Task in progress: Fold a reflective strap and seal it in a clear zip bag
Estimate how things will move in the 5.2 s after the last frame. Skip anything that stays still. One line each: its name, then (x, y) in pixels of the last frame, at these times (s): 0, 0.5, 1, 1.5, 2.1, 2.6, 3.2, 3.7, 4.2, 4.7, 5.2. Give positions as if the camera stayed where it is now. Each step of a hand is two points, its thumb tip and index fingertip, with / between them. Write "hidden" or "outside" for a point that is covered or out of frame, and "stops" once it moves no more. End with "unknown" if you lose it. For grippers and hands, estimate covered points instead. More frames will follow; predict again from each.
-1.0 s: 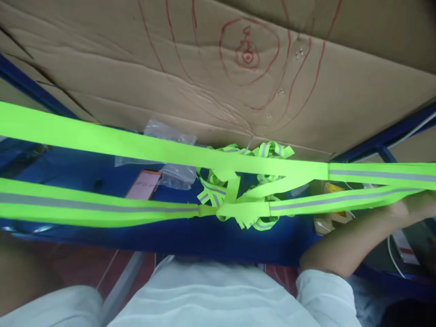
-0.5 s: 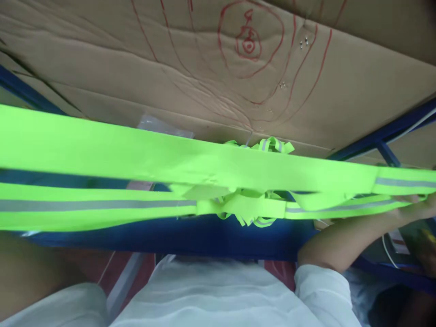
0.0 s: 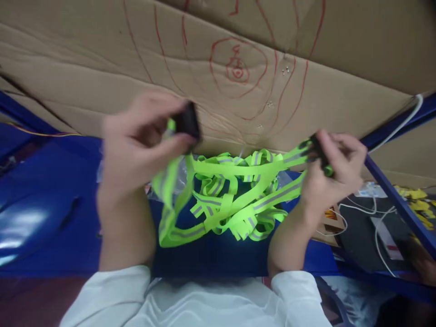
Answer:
neon reflective strap with black buckle: (235, 186) (218, 178) (219, 180) (219, 180) (213, 186) (225, 175) (227, 173) (234, 167) (229, 168) (228, 170) (233, 166)
left hand: (198, 139)/(196, 107) (227, 164)/(231, 146) (234, 164)/(236, 150) (230, 159)/(232, 146) (231, 157)/(236, 153) (238, 170)/(236, 141) (236, 155)/(227, 126) (241, 167)/(240, 154) (236, 161)/(236, 159) (242, 169)/(241, 150) (243, 181)/(246, 169)
right hand: (320, 153)/(326, 134) (265, 152)/(252, 134) (263, 149)/(250, 131) (248, 153)/(237, 135) (238, 166)/(221, 141) (244, 156)/(262, 122) (239, 153)/(235, 162) (250, 151)/(249, 157) (240, 161)/(235, 157) (233, 156)/(228, 155) (245, 148)/(243, 149)

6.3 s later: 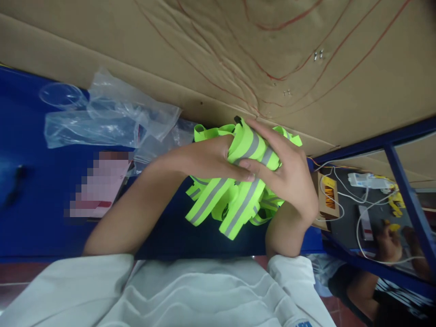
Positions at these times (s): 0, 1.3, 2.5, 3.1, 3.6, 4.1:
neon reflective strap with black buckle: (251, 156) (273, 145) (269, 142) (262, 154) (258, 154) (259, 151)
left hand: (257, 177)/(262, 167) (270, 186)/(273, 178) (262, 184)/(269, 178) (253, 186)/(270, 178) unknown
right hand: (241, 166)/(244, 121) (275, 149)/(275, 152) (269, 135)/(275, 118) (286, 124)/(276, 131) (288, 140)/(262, 128) (249, 167)/(248, 124)

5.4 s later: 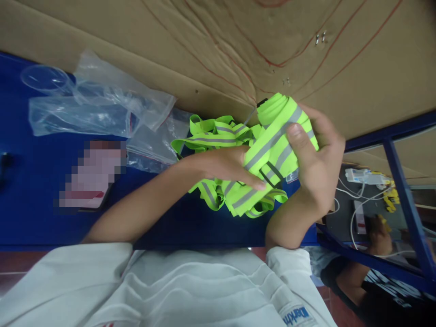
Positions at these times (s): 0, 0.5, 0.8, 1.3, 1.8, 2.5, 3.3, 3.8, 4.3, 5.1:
neon reflective strap with black buckle: (276, 141) (252, 133) (251, 133) (265, 134) (247, 145) (265, 129) (262, 101) (286, 96) (274, 99) (284, 111)
left hand: (265, 187)/(272, 177) (245, 160)/(248, 154) (243, 159)/(250, 152) (252, 178)/(255, 162) (245, 171)/(244, 161) (257, 174)/(265, 167) (261, 123)/(217, 4) (244, 91)/(279, 77) (269, 121)/(257, 69) unknown
right hand: (288, 124)/(291, 108) (276, 112)/(259, 116) (282, 115)/(261, 115) (272, 120)/(263, 115) (262, 124)/(249, 119) (266, 129)/(269, 111) (287, 103)/(254, 99) unknown

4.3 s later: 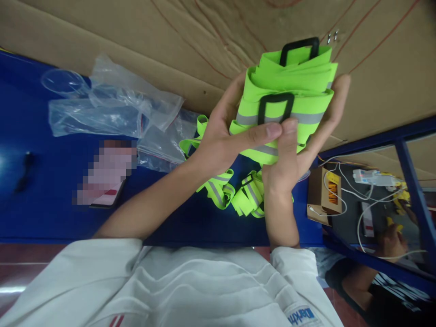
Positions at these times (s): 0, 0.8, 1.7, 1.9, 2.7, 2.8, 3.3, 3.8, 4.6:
neon reflective strap with black buckle: (286, 102) (294, 112) (253, 137) (254, 141) (274, 130) (267, 126) (262, 115) (269, 114) (243, 89)
clear zip bag: (136, 92) hidden (224, 96) (215, 88) (239, 26) (231, 33) (237, 50) (252, 56) (213, 41)
right hand: (296, 118)/(344, 67) (303, 109)/(307, 91) (248, 130)/(249, 117) (249, 135)/(255, 110) (280, 124)/(286, 101) (268, 123)/(275, 103) (270, 112)/(292, 108) (288, 117)/(327, 99) (258, 121)/(273, 111)

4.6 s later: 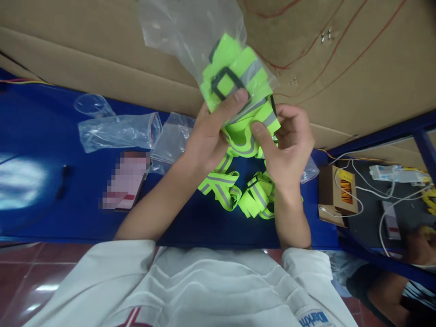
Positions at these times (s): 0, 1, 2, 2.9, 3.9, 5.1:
neon reflective strap with black buckle: (238, 95) (242, 81) (279, 127) (261, 139) (261, 142) (243, 120)
clear zip bag: (211, 55) (225, 61) (282, 123) (267, 125) (264, 130) (249, 103)
left hand: (249, 92)/(250, 84) (255, 101)/(258, 100) (288, 157)/(280, 143) (255, 97)/(270, 97) (263, 111)/(274, 113) (258, 76)/(269, 55)
right hand: (256, 124)/(270, 113) (254, 124)/(278, 111) (297, 108)/(305, 118) (313, 120)/(312, 121) (294, 129)/(292, 131) (295, 103)/(288, 84)

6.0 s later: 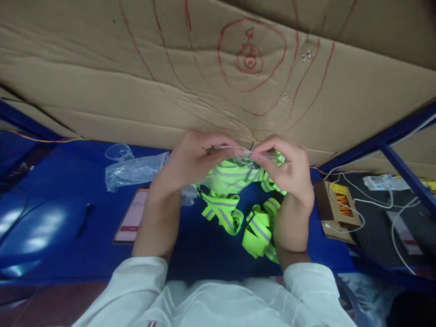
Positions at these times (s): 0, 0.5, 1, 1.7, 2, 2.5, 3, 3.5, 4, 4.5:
neon reflective strap with black buckle: (233, 173) (278, 168) (268, 179) (250, 160) (238, 160) (246, 157) (239, 162) (243, 161) (247, 183) (237, 145)
clear zip bag: (233, 165) (279, 162) (268, 173) (250, 152) (240, 153) (246, 151) (241, 156) (243, 157) (247, 179) (238, 138)
neon reflective strap: (221, 204) (224, 200) (218, 202) (204, 205) stops
left hand: (245, 153)/(245, 156) (238, 195)/(239, 184) unknown
right hand: (250, 156)/(252, 158) (286, 153)/(287, 156) (277, 163)/(277, 170) (263, 144)/(264, 145) (257, 146)/(258, 146) (260, 148)/(261, 148) (254, 152)/(254, 153) (257, 153)/(256, 153) (256, 176)/(256, 175) (257, 138)/(255, 137)

